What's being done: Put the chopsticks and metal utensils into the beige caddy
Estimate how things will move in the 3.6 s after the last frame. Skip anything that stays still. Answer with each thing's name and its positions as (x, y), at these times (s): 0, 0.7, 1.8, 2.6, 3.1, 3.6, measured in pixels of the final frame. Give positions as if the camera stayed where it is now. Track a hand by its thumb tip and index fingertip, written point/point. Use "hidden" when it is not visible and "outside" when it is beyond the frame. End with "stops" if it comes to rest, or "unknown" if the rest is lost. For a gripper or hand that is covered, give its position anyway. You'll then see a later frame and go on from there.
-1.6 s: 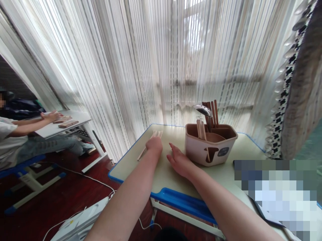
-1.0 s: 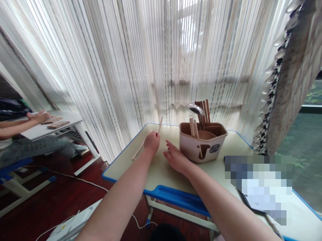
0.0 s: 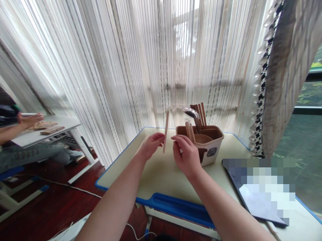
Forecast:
pale wooden chopsticks: (166, 132) (177, 143) (182, 111) (174, 119) stops
left hand: (165, 138)/(165, 137) (172, 157)/(174, 154) (179, 126)/(182, 128) (176, 126)/(176, 124) stops
right hand: (176, 144)/(171, 138) (183, 134)/(181, 130) (183, 98)/(179, 91) (175, 106)/(171, 104) (175, 104)/(173, 102) (181, 100)/(174, 101)

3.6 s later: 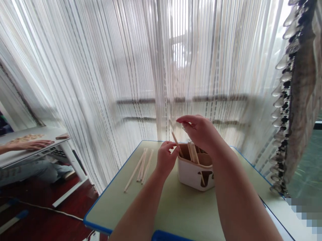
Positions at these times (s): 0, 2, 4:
pale wooden chopsticks: (178, 145) hidden (181, 152)
left hand: (178, 147)/(179, 146) (199, 154)/(209, 156) unknown
right hand: (186, 122)/(177, 122) (214, 119)/(203, 117) (145, 157)/(137, 147)

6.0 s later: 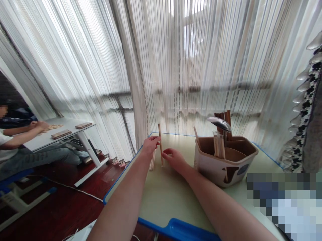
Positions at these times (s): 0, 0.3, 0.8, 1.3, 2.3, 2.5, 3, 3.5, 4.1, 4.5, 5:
pale wooden chopsticks: (160, 144) (164, 140) (162, 139) (163, 140) (165, 143) (167, 147) (177, 154) (173, 150) (182, 124) (193, 129) (218, 119)
left hand: (161, 136)/(160, 138) (165, 138)/(164, 138) (163, 136)/(163, 136) (161, 134)/(162, 133) (161, 132)/(161, 134) (161, 133)/(162, 134) (167, 137)/(167, 137) (176, 150)/(176, 149) (184, 151)/(185, 153) (187, 154)/(190, 155) (183, 148)/(183, 148)
right hand: (163, 153)/(163, 153) (166, 151)/(164, 153) (166, 150)/(166, 148) (164, 153)/(164, 155) (164, 155)/(163, 156) (168, 152)/(166, 145) (175, 136)/(173, 133) (176, 134)/(173, 135) (183, 119)/(184, 122) (200, 116)/(197, 116) (249, 92)/(242, 82)

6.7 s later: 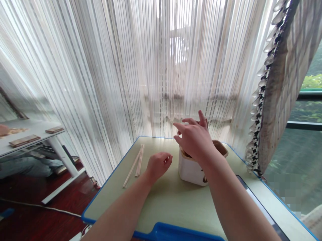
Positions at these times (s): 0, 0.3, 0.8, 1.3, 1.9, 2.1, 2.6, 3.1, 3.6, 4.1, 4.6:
pale wooden chopsticks: (141, 161) (141, 161) (141, 161) (141, 161) (141, 161) (141, 161) (143, 161) (148, 154) (151, 150) (151, 147) (150, 147)
left hand: (171, 157)/(170, 160) (170, 156)/(169, 160) (170, 156)/(168, 161) (144, 141)/(143, 137) (138, 159)/(136, 158) (136, 159)/(136, 158) (143, 150)/(141, 151) (148, 146)/(146, 147) (153, 147)/(151, 147) (152, 144)/(152, 145) (149, 142)/(150, 142)
right hand: (178, 133)/(174, 130) (181, 137)/(176, 133) (180, 135)/(177, 139) (167, 137)/(166, 124) (139, 180)/(137, 170) (139, 180)/(137, 170) (146, 167)/(144, 167) (149, 161)/(148, 162) (151, 160)/(151, 162) stops

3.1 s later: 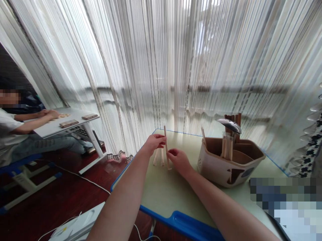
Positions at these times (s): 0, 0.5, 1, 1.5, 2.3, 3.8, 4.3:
pale wooden chopsticks: (167, 146) (170, 143) (171, 139) (169, 140) (166, 155) (193, 148) (211, 132)
left hand: (168, 138)/(166, 139) (173, 139)/(171, 139) (173, 136)/(172, 137) (170, 134)/(171, 134) (172, 149)/(172, 148) (182, 149)/(185, 151) (187, 148)/(188, 149)
right hand: (168, 152)/(167, 154) (170, 152)/(170, 154) (171, 150)/(169, 151) (171, 151)/(169, 152) (177, 143)/(174, 144) (193, 125)/(190, 128) (217, 111)/(213, 114)

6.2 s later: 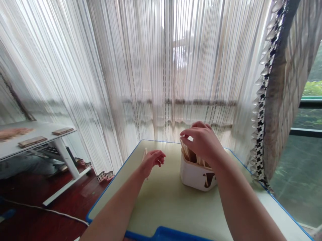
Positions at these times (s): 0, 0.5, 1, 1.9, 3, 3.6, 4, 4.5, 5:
pale wooden chopsticks: (144, 163) (144, 163) (144, 163) (144, 163) (144, 163) (147, 167) (159, 168) (160, 155) (152, 156)
right hand: (183, 137)/(180, 137) (183, 140)/(180, 141) (182, 147)/(179, 147) (183, 142)/(183, 144) (149, 173)/(146, 165) (151, 180)/(146, 174) (164, 179)/(163, 177) (170, 170)/(164, 164) (161, 170)/(159, 170)

